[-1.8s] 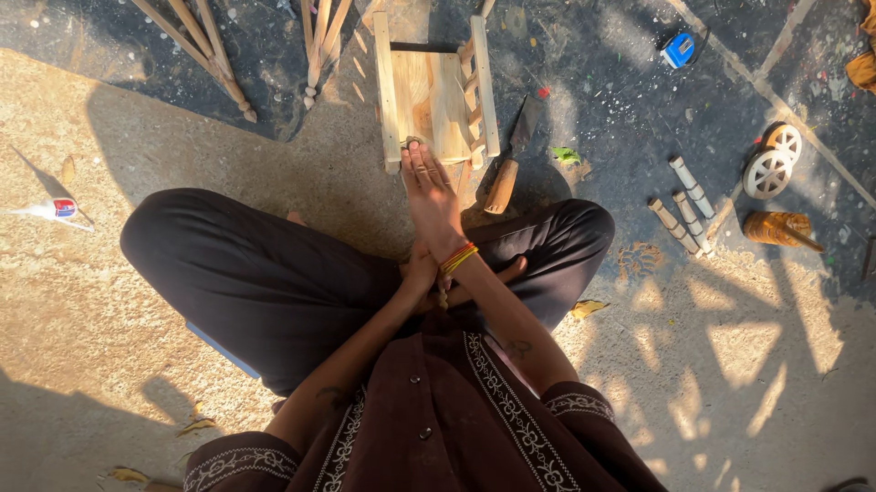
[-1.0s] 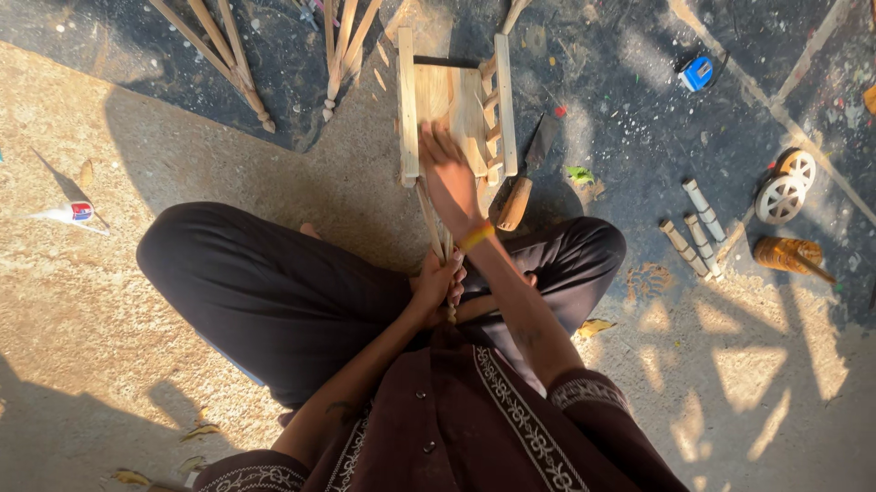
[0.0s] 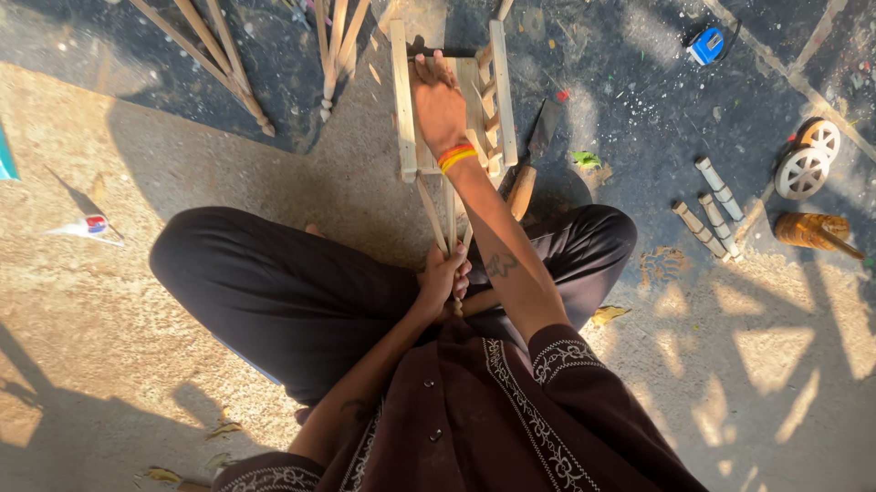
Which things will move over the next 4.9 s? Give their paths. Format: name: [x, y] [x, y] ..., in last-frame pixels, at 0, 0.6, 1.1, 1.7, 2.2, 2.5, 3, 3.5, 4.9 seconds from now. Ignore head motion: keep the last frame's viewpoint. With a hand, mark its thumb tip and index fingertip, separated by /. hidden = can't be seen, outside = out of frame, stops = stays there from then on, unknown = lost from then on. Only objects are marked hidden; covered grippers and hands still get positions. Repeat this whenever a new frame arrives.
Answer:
wooden model cart: [449, 109] [451, 109] [453, 110] [454, 107] [454, 105] [452, 106] [460, 125] [459, 127] [430, 128]
small piece of sandpaper: hidden hidden [439, 132] [446, 143] [446, 120] [469, 193] [510, 223] [478, 226] [446, 174]
left hand: [463, 246]/[458, 250] [464, 246]/[460, 254] [464, 256]/[460, 250] [469, 248]/[469, 249] [467, 243]/[465, 249] [476, 243]/[478, 249] [466, 233]/[456, 240] [477, 213]/[475, 210] [395, 112]/[355, 103]
right hand: [419, 75]/[402, 40] [434, 85]/[408, 51] [436, 162]/[422, 126] [453, 173]/[433, 139] [454, 144]/[439, 107] [490, 205]/[481, 178] [497, 231]/[492, 217] [501, 225]/[482, 216] [451, 203]/[448, 168]

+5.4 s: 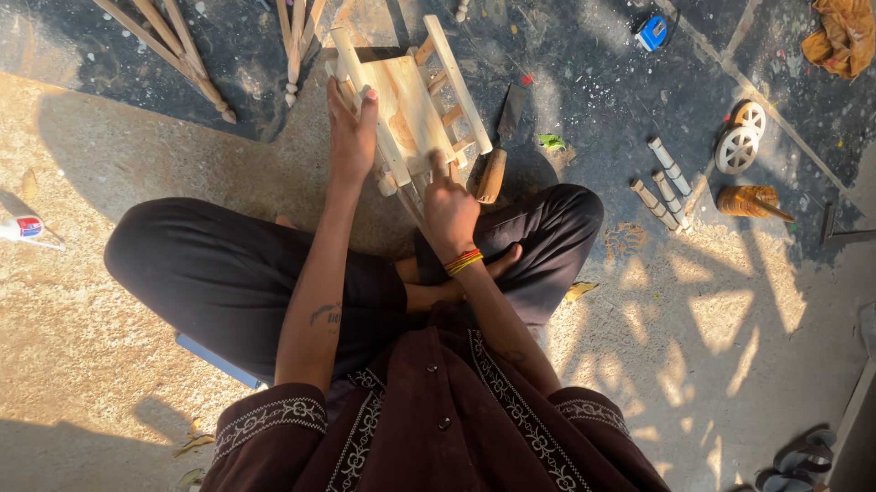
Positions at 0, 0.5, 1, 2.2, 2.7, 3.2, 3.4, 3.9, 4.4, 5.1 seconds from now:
small piece of sandpaper: [437, 159] [443, 151] [451, 153] [445, 144] [443, 149] [448, 144] [455, 150] [435, 145] [431, 147] [388, 146]
left hand: [371, 89]/[325, 74] [374, 94]/[329, 83] [372, 94]/[329, 84] [369, 95]/[326, 85] [372, 94]/[327, 83] [369, 94]/[326, 85] [370, 94]/[326, 84] [372, 95]/[326, 83] [362, 91]/[322, 81] [352, 91]/[320, 81]
right hand: [437, 189]/[439, 153] [445, 183]/[445, 148] [447, 180]/[451, 148] [456, 162]/[450, 141] [437, 172]/[451, 127] [446, 169]/[449, 133] [457, 172]/[449, 143] [444, 182]/[427, 152] [428, 161]/[424, 142] [407, 172]/[387, 148]

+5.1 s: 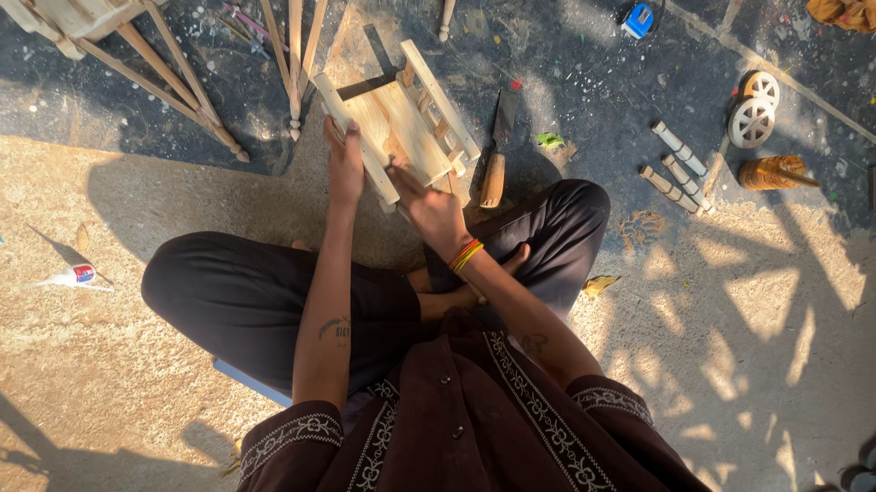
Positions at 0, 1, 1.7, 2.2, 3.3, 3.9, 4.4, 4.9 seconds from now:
small piece of sandpaper: [394, 167] [409, 162] [385, 108] [389, 102] hidden hidden hidden hidden
left hand: [354, 120]/[326, 116] [358, 120]/[333, 111] [357, 111]/[330, 82] [365, 113]/[334, 78] [353, 111]/[337, 82] [354, 110]/[335, 81] [355, 114]/[336, 85] [356, 116]/[338, 89]
right hand: [415, 189]/[393, 168] [439, 193]/[414, 163] [399, 138]/[380, 107] [401, 131]/[388, 91] [396, 139]/[379, 111] [396, 144]/[372, 115] [419, 176]/[388, 141] [435, 196]/[407, 164]

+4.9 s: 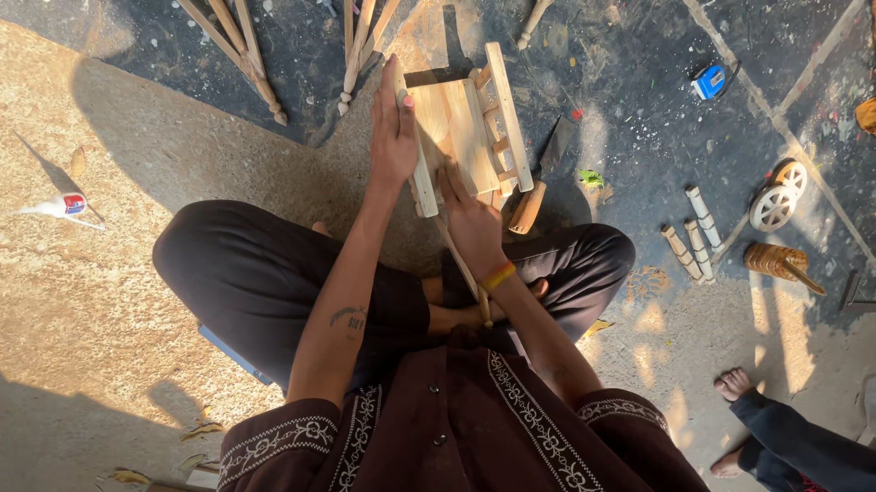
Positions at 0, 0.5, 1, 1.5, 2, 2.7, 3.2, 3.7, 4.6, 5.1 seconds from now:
small piece of sandpaper: hidden [459, 182] hidden hidden hidden hidden hidden [460, 90] [469, 178] hidden
right hand: [459, 200]/[442, 161] [477, 220]/[461, 182] [477, 198]/[466, 155] [467, 141]/[461, 101] [462, 111]/[460, 65] [468, 150]/[463, 107] [457, 123]/[454, 86] [445, 106]/[448, 94] [482, 215]/[469, 174] [462, 174]/[453, 136]

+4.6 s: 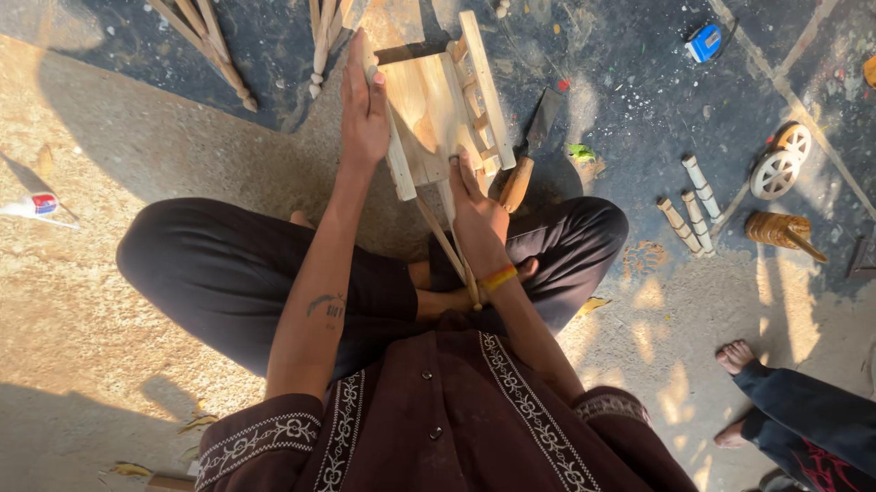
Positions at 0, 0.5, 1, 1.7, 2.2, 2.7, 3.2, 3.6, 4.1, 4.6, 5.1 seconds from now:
right hand: [471, 197]/[455, 154] [449, 154]/[436, 114] [424, 99]/[417, 80] [449, 182]/[434, 140] [410, 132]/[404, 83] [397, 98]/[387, 59] [402, 102]/[403, 99] [427, 203]/[413, 168] [433, 206]/[417, 175] [425, 177]/[409, 133] [426, 113]/[412, 79]

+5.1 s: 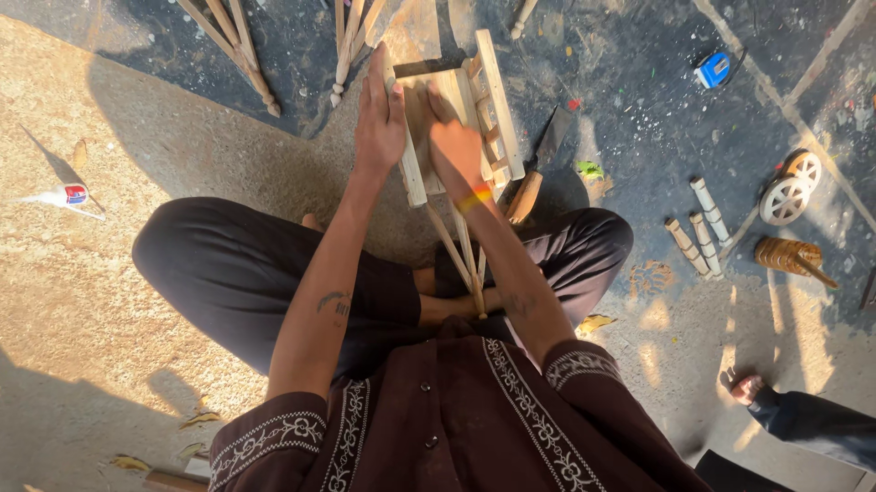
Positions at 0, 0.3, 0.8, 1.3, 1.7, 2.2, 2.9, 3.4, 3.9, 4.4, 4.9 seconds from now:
small piece of sandpaper: hidden hidden [465, 178] [465, 119] [465, 71] hidden hidden hidden hidden hidden hidden
right hand: [440, 127]/[428, 95] [465, 188]/[447, 144] [475, 213]/[460, 174] [482, 186]/[474, 143] [454, 108]/[457, 89] [450, 202]/[437, 153] [469, 210]/[466, 161] [457, 165]/[425, 131] [421, 156]/[401, 120] [413, 126]/[401, 97] [423, 104]/[419, 86]

